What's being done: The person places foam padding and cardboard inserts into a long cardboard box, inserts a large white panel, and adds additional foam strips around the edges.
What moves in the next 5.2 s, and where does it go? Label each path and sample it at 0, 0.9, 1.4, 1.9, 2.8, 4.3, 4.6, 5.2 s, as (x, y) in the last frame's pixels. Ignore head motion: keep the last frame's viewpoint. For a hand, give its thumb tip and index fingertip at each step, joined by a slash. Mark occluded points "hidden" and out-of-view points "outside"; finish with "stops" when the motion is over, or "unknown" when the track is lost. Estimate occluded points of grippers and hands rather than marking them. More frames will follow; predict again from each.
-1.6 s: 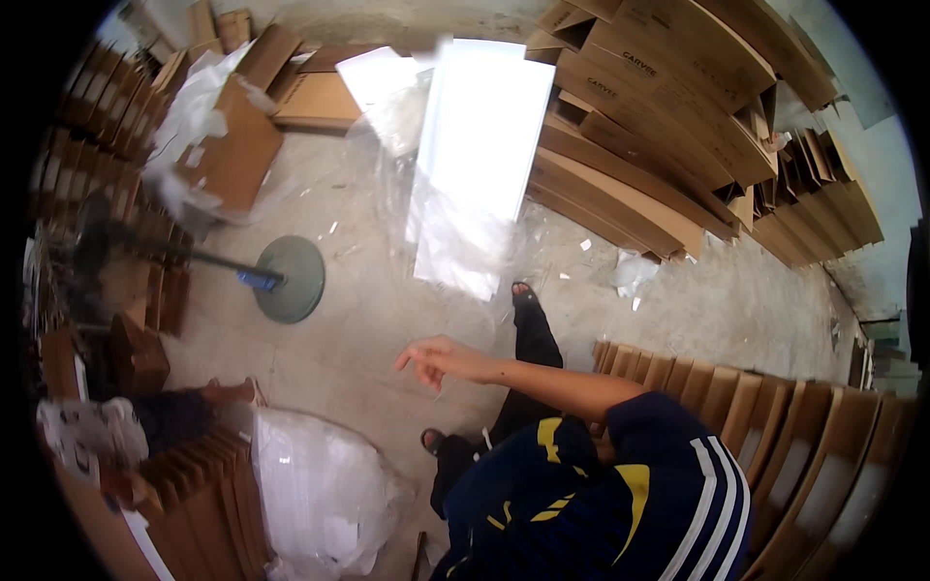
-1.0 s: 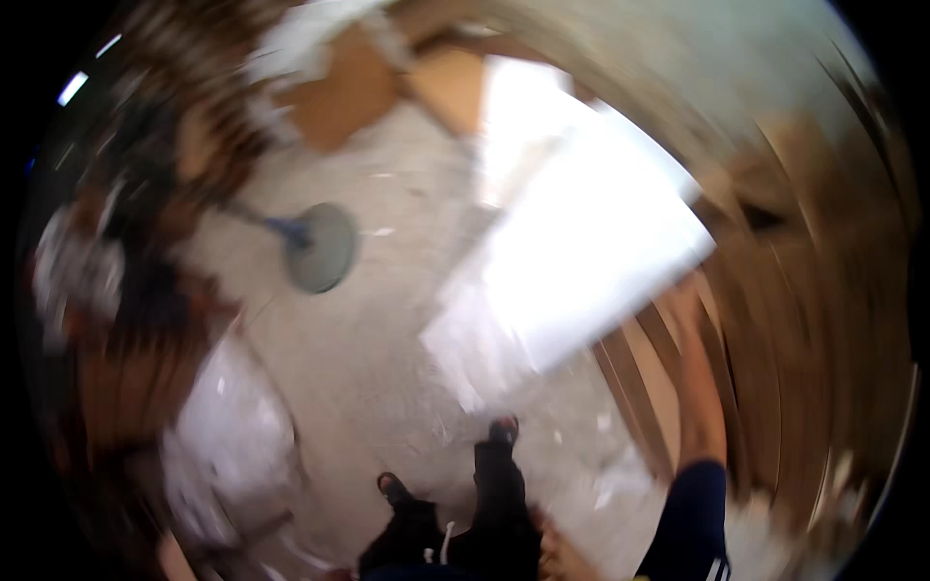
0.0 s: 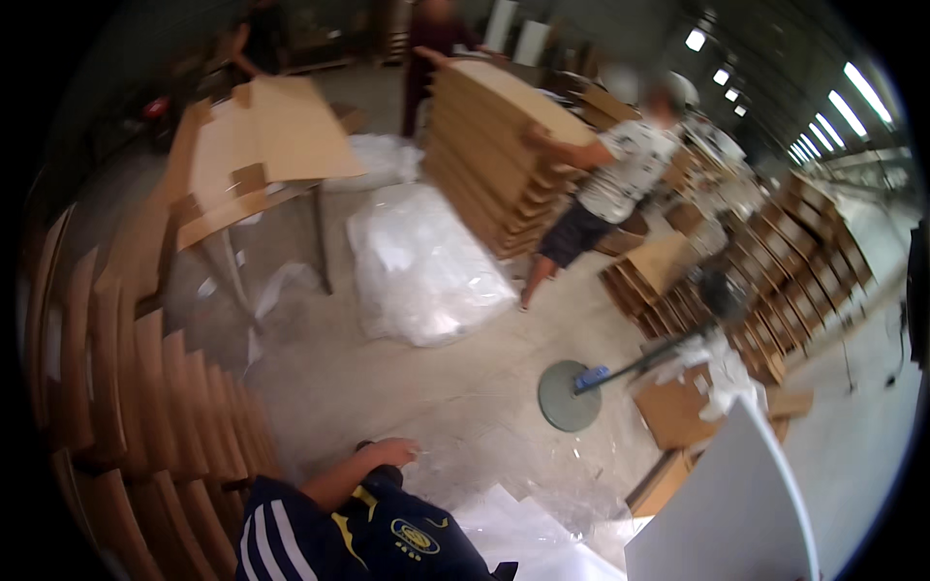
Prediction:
large white foam sheet: (545, 498) (430, 147) (368, 81) (325, 38) (374, 127) (219, 138) (215, 148) (219, 160)
left hand: (415, 458)/(420, 449) (296, 262)/(298, 258) (306, 187)/(314, 157) (298, 103)/(310, 112) (267, 157)/(272, 156) (180, 201)/(174, 203) (175, 194)/(170, 196) (223, 218)/(219, 219)

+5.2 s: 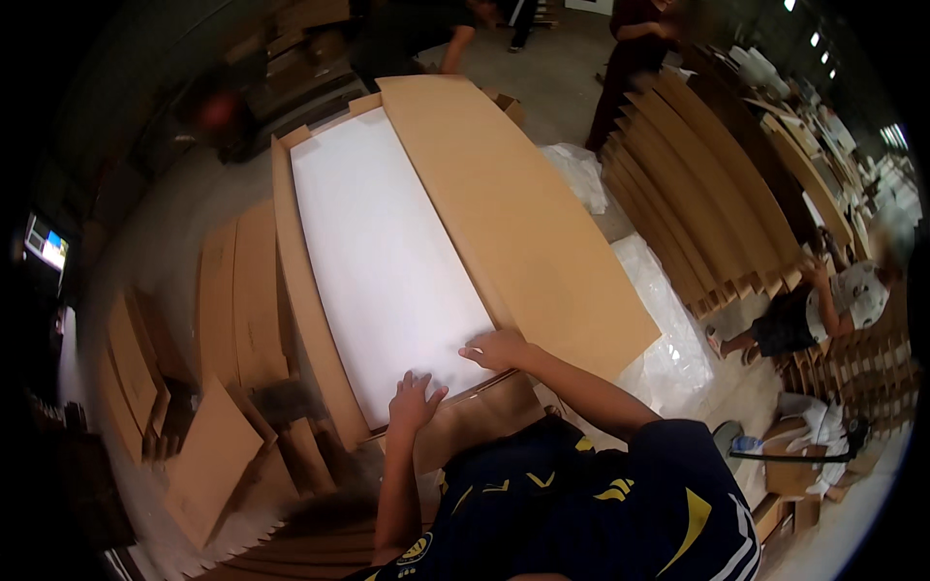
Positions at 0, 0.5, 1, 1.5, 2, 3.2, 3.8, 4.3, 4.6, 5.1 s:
folded cardboard corner insert: hidden hidden hidden hidden hidden hidden (392, 374) (374, 407) (372, 416) (424, 386)
folded cardboard corner insert: hidden hidden hidden hidden hidden hidden (351, 299) (342, 299) (365, 305) (517, 315)
left hand: (442, 391)/(425, 377) (429, 379)/(416, 362) (457, 361)/(443, 345) (462, 367)/(450, 352) (456, 355)/(448, 336) (421, 263)/(393, 245) (391, 396)/(383, 382) (400, 400)/(402, 401) (411, 401)/(409, 399) (455, 373)/(455, 374)
right hand: (465, 359)/(472, 352) (486, 376)/(487, 376) (480, 382)/(484, 383) (491, 375)/(493, 376) (505, 361)/(507, 364) (502, 362)/(503, 363) (426, 334)/(420, 306) (368, 290)/(339, 278) (383, 293)/(380, 288) (539, 323)/(525, 299)

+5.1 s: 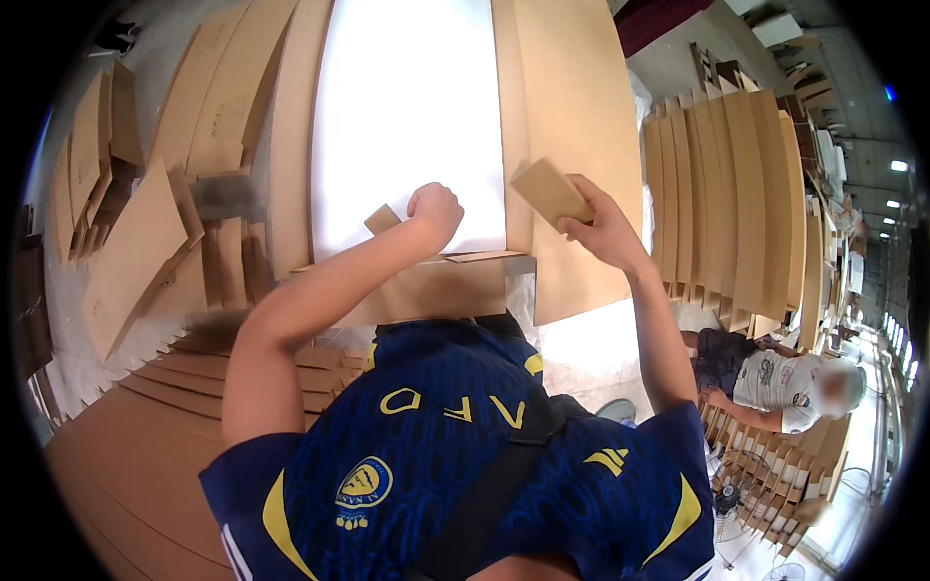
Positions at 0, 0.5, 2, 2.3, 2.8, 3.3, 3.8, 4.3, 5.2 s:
folded cardboard corner insert: (385, 222) (402, 234) (311, 225) (309, 231) (294, 233) (278, 235) (298, 260) (298, 260) hidden
folded cardboard corner insert: (549, 193) (517, 220) (510, 241) stops
left hand: (429, 222)/(429, 222) (435, 242)/(434, 236) (340, 241)/(343, 245) (345, 248)/(344, 251) (352, 245)/(338, 243) (340, 239)/(330, 225) (372, 253)/(377, 196) (531, 232)/(538, 212) (577, 302)/(579, 287)
right hand: (561, 215)/(558, 182) (528, 231)/(522, 219) (432, 249)/(401, 202) (437, 248)/(414, 200) (441, 246)/(428, 208) (442, 247)/(422, 221) (442, 261)/(435, 247) (534, 355)/(529, 347) (525, 494)/(517, 492)

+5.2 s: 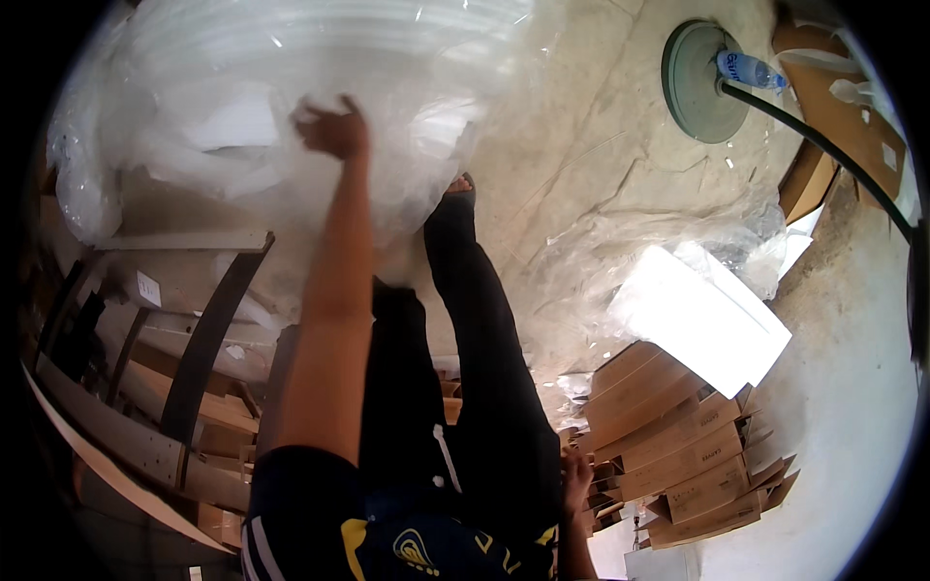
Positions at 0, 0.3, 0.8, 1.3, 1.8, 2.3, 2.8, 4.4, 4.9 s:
long white foam strips: hidden hidden (313, 80) (302, 130) (205, 211) (207, 231) (247, 224) hidden hidden
large clear plastic bag of foam strips: (312, 94) (320, 105) (223, 101) stops
left hand: (341, 101)/(301, 108) (421, 55)/(443, 53) (378, 43)/(332, 49) (336, 105)/(296, 113) (200, 201)/(188, 192) (220, 194)/(205, 195) (140, 314)/(144, 266) unknown
right hand: (575, 451)/(566, 449) (574, 460)/(564, 460) (595, 450)/(585, 447) (592, 454)/(585, 448) (579, 424)/(572, 419) (343, 272)/(339, 212) (592, 202)/(524, 136) unknown

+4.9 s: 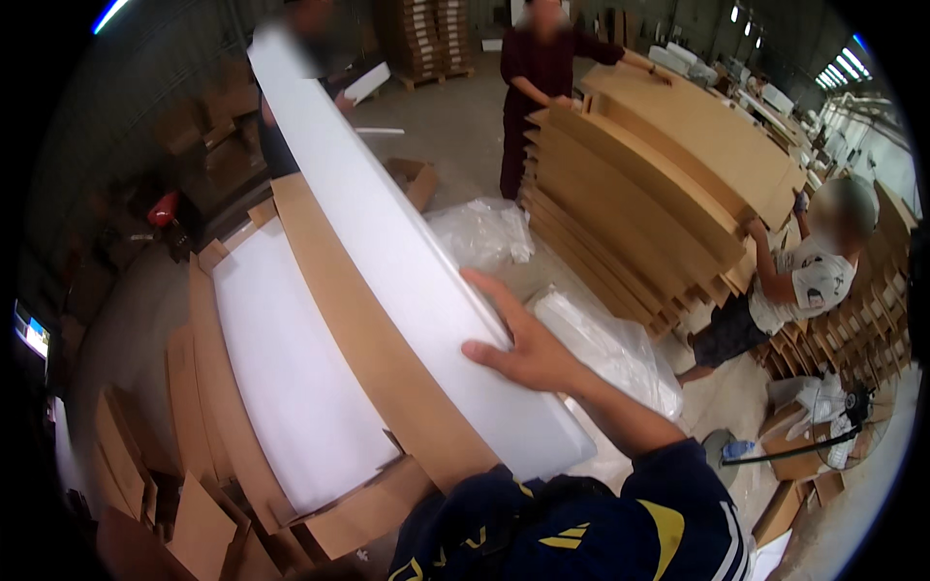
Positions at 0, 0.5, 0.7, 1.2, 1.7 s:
long white foam strips: (414, 283) (421, 308) (445, 311) (449, 321) (497, 307)
right hand: (470, 350)/(470, 273) (448, 355)/(459, 310) (464, 362)/(479, 322) (475, 390)/(493, 355) (518, 449)/(558, 402)

